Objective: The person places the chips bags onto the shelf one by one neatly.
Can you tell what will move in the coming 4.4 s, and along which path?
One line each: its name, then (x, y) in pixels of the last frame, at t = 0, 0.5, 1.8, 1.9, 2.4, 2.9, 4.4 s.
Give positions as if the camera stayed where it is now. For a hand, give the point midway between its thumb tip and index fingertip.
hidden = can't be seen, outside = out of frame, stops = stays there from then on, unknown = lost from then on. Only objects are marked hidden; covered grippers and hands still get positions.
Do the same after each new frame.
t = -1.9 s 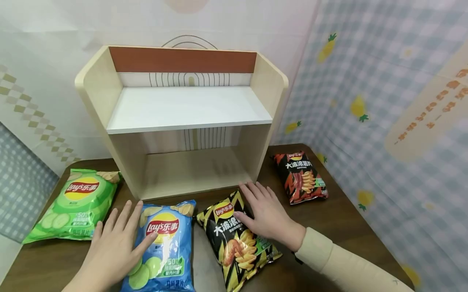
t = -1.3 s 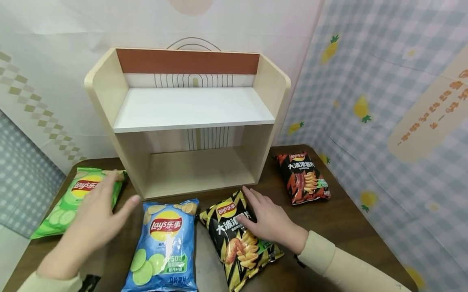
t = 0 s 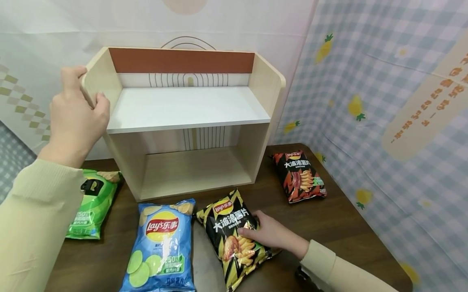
black and yellow chips bag: (235, 238) (236, 238) (233, 196) (231, 192) (234, 189) (232, 190) (229, 175)
right hand: (248, 221) (248, 219) (245, 188) (243, 184) (250, 182) (251, 195) (243, 189)

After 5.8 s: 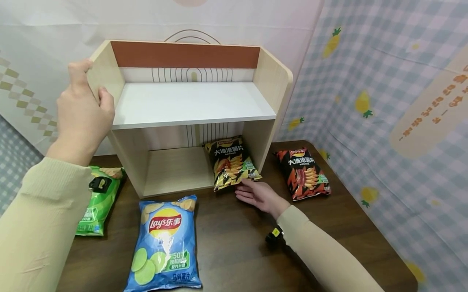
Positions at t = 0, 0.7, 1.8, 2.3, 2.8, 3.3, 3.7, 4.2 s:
black and red chips bag: (303, 173) (303, 173) (300, 172) (300, 172) (300, 173) (296, 177) stops
right hand: (244, 180) (279, 178) (315, 168) (315, 168) (315, 171) (309, 175) (308, 176) (309, 179)

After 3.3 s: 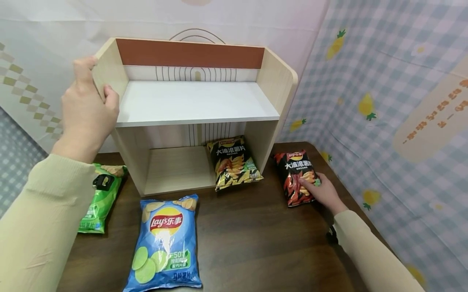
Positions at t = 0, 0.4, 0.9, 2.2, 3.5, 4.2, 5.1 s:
black and red chips bag: (298, 178) (295, 180) (294, 180) (294, 180) (302, 187) (296, 206) (262, 211)
right hand: (311, 176) (310, 177) (311, 180) (311, 181) (319, 183) (311, 198) (277, 200)

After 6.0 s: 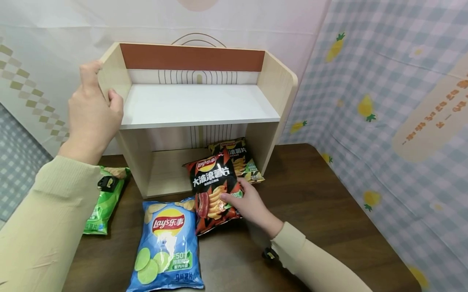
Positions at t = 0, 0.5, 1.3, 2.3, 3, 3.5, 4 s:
black and red chips bag: (215, 191) (198, 189) (196, 186) (196, 179) (194, 171) (192, 168) (192, 168)
right hand: (227, 188) (214, 181) (223, 186) (208, 194) (198, 191) (195, 194) (173, 222)

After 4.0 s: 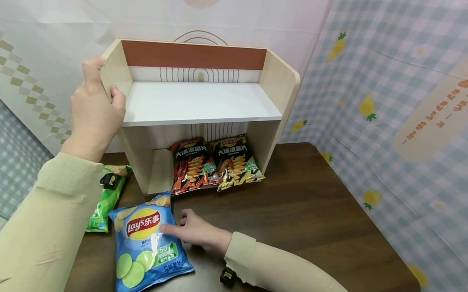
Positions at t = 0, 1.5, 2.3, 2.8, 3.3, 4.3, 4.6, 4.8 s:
blue chips bag: (148, 241) (165, 244) (186, 234) (199, 235) (201, 236) (220, 224) (226, 201) (232, 187)
right hand: (174, 219) (183, 235) (202, 221) (214, 226) (215, 225) (231, 211) (240, 191) (247, 180)

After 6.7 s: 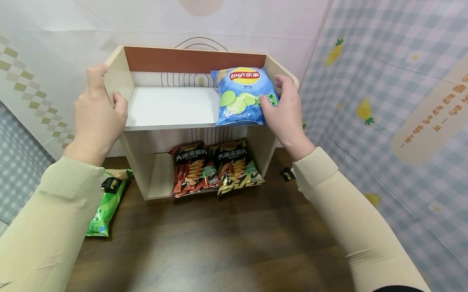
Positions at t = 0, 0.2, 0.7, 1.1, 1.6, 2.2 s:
left hand: (111, 79) (112, 79) (113, 79) (113, 79) (110, 108) (102, 165)
right hand: (270, 85) (261, 88) (234, 107) (236, 106) (277, 86) (278, 65)

